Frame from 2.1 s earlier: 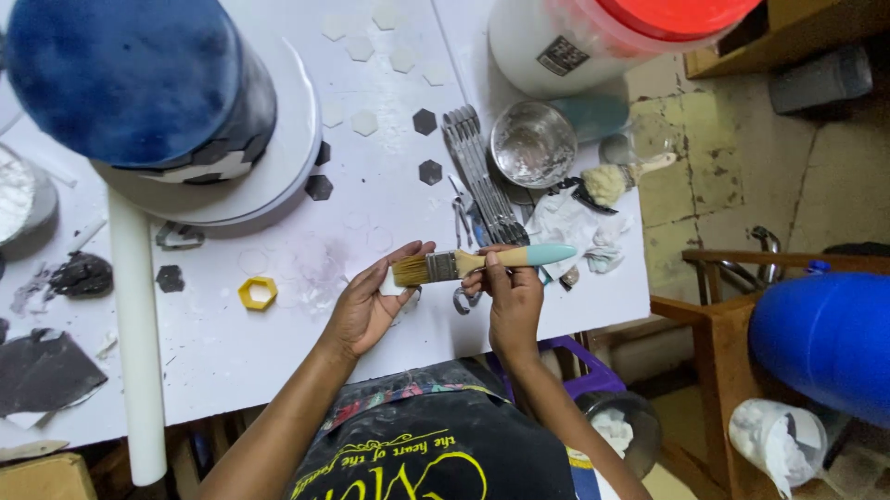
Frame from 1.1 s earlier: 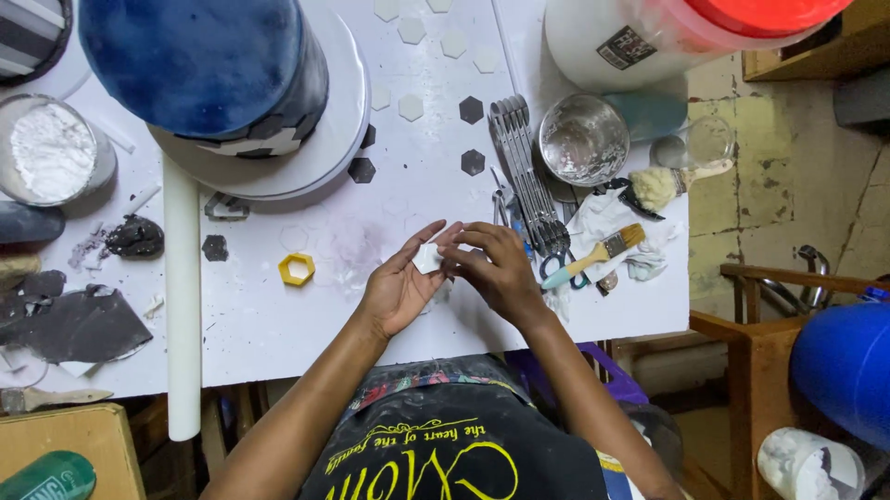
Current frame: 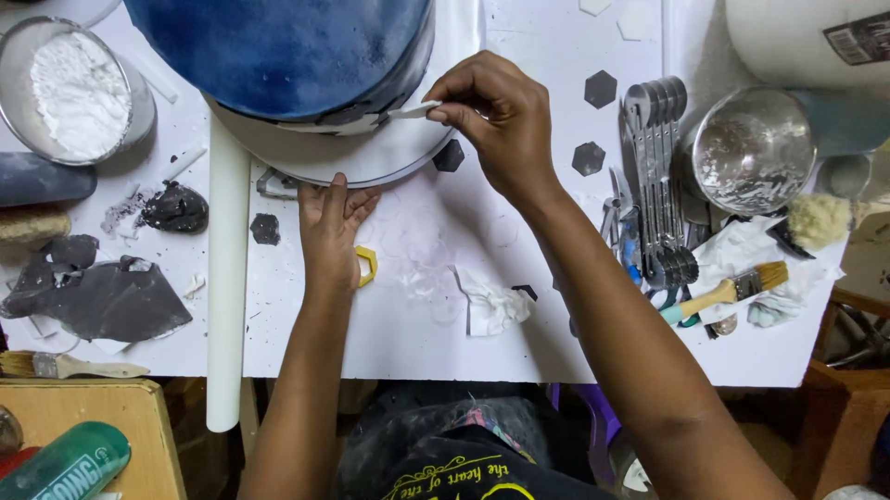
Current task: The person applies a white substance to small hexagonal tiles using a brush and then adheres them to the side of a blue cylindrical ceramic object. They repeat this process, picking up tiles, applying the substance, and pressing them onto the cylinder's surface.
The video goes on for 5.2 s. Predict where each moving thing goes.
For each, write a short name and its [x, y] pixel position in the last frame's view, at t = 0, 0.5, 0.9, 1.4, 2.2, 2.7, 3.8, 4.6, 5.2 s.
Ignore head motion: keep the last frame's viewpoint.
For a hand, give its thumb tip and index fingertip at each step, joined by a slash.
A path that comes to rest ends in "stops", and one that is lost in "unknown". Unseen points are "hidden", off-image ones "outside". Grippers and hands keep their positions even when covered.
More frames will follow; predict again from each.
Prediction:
white hexagonal tile: [414, 110] [396, 102] [393, 106] [420, 140] [457, 147] [423, 98] [403, 101] stops
blue cylinder on white turntable: [295, 42] [294, 48] [295, 52] [295, 52] [296, 3] outside stops
left hand: [339, 177]/[327, 177] [340, 184]/[275, 165] [354, 171]/[215, 162] [375, 206]/[274, 192] [350, 175]/[342, 175] [386, 202]/[379, 197] [403, 191]/[401, 183] [407, 191]/[407, 182] [418, 153]/[417, 124]
right hand: [425, 103]/[432, 102] [402, 95]/[415, 94] [399, 99]/[409, 97] [428, 132]/[437, 132] [473, 144]/[481, 130] [432, 92]/[439, 86] [411, 94]/[417, 87] [419, 89]/[419, 87] [413, 85]/[422, 82]

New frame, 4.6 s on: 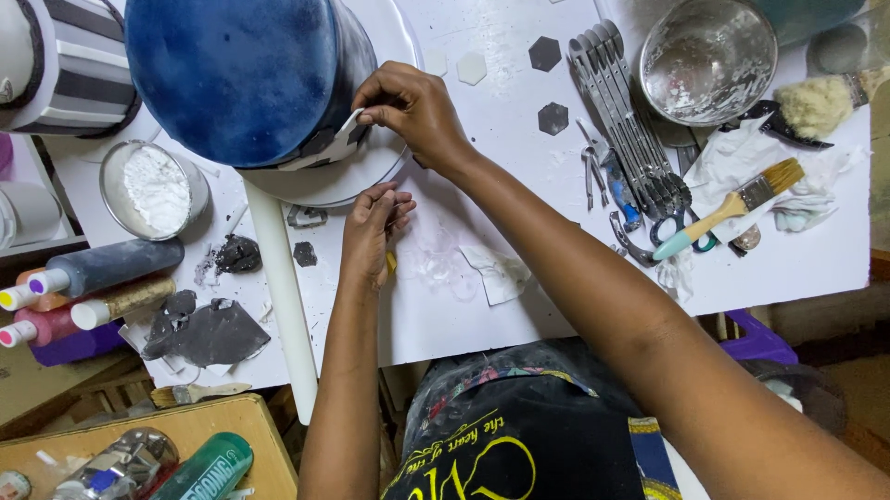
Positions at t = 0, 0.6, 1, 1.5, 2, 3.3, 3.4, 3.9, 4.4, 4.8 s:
white hexagonal tile: [349, 122] [348, 119] [347, 120] [344, 114] [344, 116] [365, 133] [363, 125] [356, 129] [359, 122] [359, 115]
left hand: [390, 191]/[393, 185] [367, 157]/[369, 136] [364, 152]/[364, 130] [359, 153]/[350, 123] [378, 170]/[374, 152] [367, 192]/[365, 180] [368, 192]/[367, 179] [362, 165]/[259, 197] [361, 134]/[252, 183] [351, 122]/[245, 181]
right hand: [358, 110]/[355, 109] [352, 109]/[356, 105] [354, 107]/[357, 104] [341, 101]/[373, 71] [345, 117]/[395, 5] [371, 126]/[380, 118] [368, 120]/[378, 105] [361, 122]/[368, 115] stops

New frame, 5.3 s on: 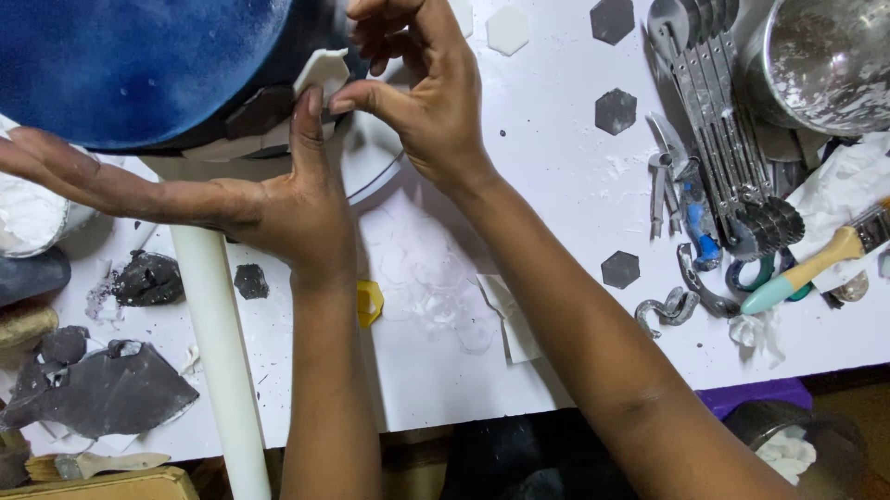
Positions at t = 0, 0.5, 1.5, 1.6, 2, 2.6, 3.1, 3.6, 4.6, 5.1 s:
wooden brush with teal handle tip: [834, 250] [834, 250] [834, 250] [834, 250] [834, 250] [834, 250] [834, 250] [834, 250] [856, 256] outside
crumpled white tissue: [510, 319] [510, 319] [510, 319] [510, 319] [510, 319] [510, 319] [512, 344] [518, 371] [455, 311] [455, 311]
left hand: [319, 87]/[120, 167] [307, 85]/[97, 175] [274, 93]/[45, 189] [278, 103]/[48, 215] [365, 290]/[160, 342] [403, 393]/[228, 413] [501, 474]/[468, 411] [518, 400]/[523, 390] [633, 292]/[642, 254] [643, 297]/[648, 295]
right hand: [320, 95]/[362, 16] [338, 65]/outside [325, 42]/outside [383, 12]/outside [313, 103]/outside [343, 113]/outside [534, 353]/[540, 351] [544, 416]/[554, 408] [852, 285]/[845, 280] outside

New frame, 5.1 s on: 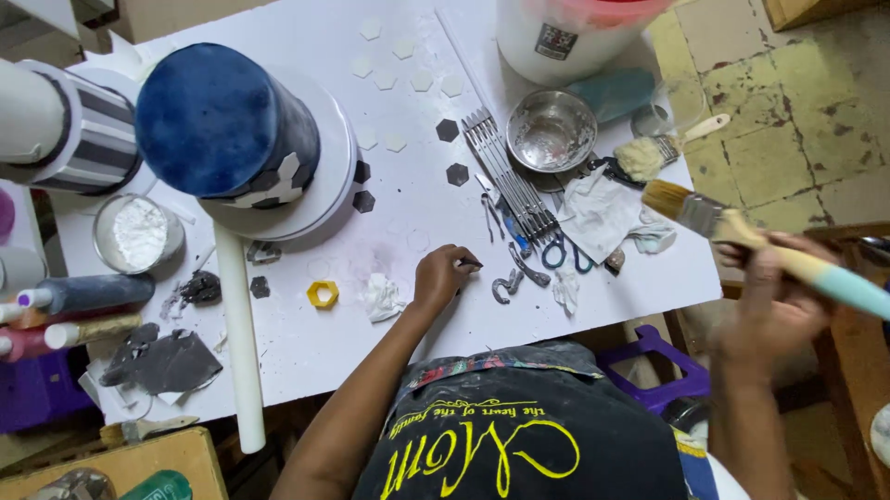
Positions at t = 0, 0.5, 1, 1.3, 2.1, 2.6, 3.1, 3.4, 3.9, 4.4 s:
wooden brush with teal handle tip: [758, 244] [585, 214] [531, 237] [512, 246] [533, 239] [549, 226] [548, 230] [604, 229] [592, 237] [592, 237]
black hexagonal tile: [470, 262] [437, 251] [431, 261] [437, 262] [448, 254] [455, 262] [461, 265] [449, 258] [453, 262] [423, 273]
left hand: [475, 265]/[477, 264] [427, 253]/[422, 234] [413, 263]/[418, 245] [421, 263]/[429, 247] [431, 262]/[437, 243] [464, 271]/[450, 239] [472, 282]/[460, 235] [448, 268]/[443, 243] [442, 260]/[453, 248] [411, 272]/[423, 257]
right hand: [767, 247]/[782, 243] [583, 212]/[564, 208] [523, 240]/[502, 239] [505, 249]/[487, 249] [528, 239]/[513, 240] [543, 224]/[524, 226] [546, 224]/[527, 227] [603, 235]/[598, 227] [467, 288]/[458, 269] [426, 288]/[419, 282]

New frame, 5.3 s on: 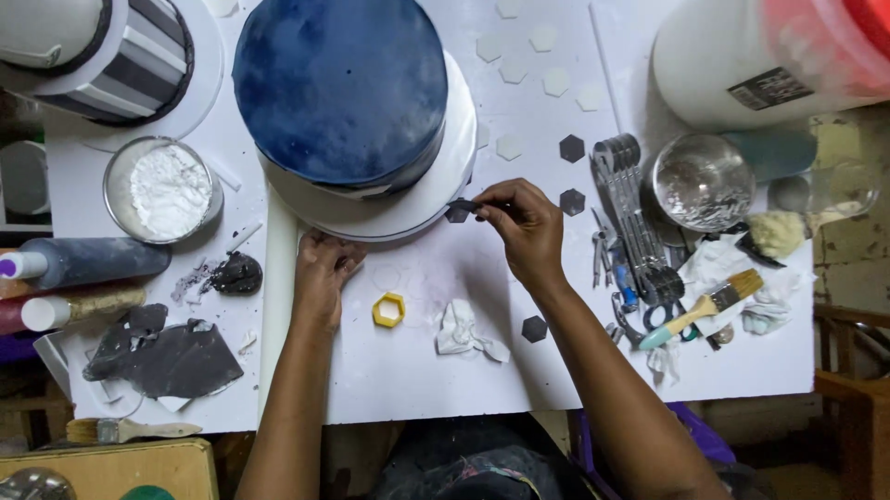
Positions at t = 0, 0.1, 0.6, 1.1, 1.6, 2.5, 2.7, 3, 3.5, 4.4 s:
black hexagonal tile: [463, 204] [440, 197] [395, 185] [394, 181] [392, 182] [395, 179] [395, 178] [402, 170] [393, 172] [420, 148]
blue cylinder on white turntable: [345, 94] [345, 95] [351, 121] [341, 135] [341, 135] [341, 135] [341, 135] [341, 135] [341, 135] [354, 113]
left hand: [347, 246]/[334, 228] [344, 244]/[329, 225] [339, 245]/[318, 222] [356, 247]/[353, 234] [377, 246]/[382, 232] [389, 220]/[389, 189] [389, 221]/[389, 189] [384, 214]/[391, 181] [346, 250]/[340, 239] [386, 246]/[382, 253]
right hand: [477, 205]/[478, 199] [450, 199]/[453, 191] [406, 181]/[407, 179] [401, 178]/[407, 175] [403, 178]/[406, 175] [394, 163]/[437, 145] [398, 161]/[492, 115] [405, 172]/[496, 118] [395, 172]/[492, 92] [693, 373]/[749, 370]

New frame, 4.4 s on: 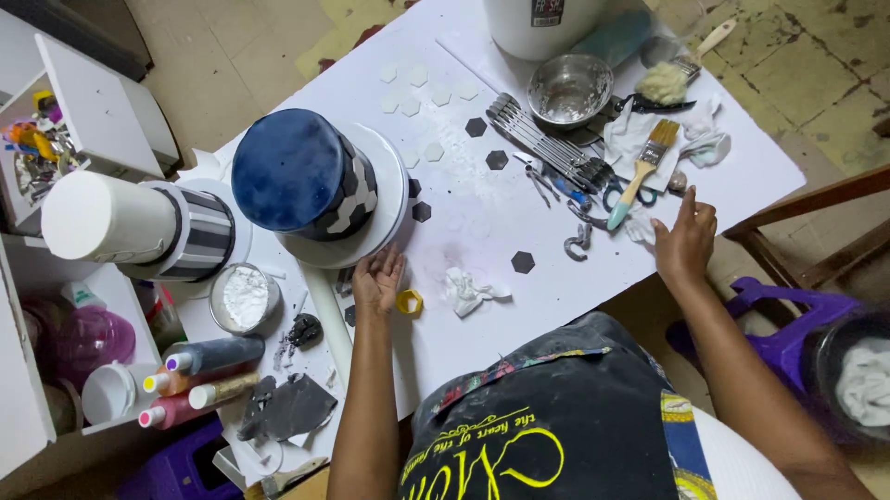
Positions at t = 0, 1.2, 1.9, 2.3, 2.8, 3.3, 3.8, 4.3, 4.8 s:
wooden brush with teal handle tip: [641, 172] [641, 172] [641, 172] [641, 170] [639, 169] [785, 153] [730, 194] [588, 175] [518, 204]
black hexagonal tile: [476, 126] [476, 126] [476, 126] [476, 126] [476, 126] [476, 126] [478, 141] [462, 231] [449, 264]
crumpled white tissue: [470, 292] [470, 292] [505, 310] [485, 303] [460, 280] [460, 280] [460, 280] hidden hidden
left hand: [375, 253]/[375, 259] [395, 251]/[390, 246] [523, 315]/[496, 286] [482, 313]/[487, 308] [438, 269]/[447, 256] [480, 135]/[464, 124] [489, 138]/[481, 137] [454, 232]/[453, 219] [437, 268]/[432, 250]
right hand: [656, 221]/[693, 191] [641, 231]/[646, 216] [646, 225]/[644, 210] [628, 196]/[623, 190] [634, 190]/[618, 187] [775, 111]/[745, 131] [747, 159]/[707, 170] [577, 153]/[559, 163] [496, 198]/[490, 205]

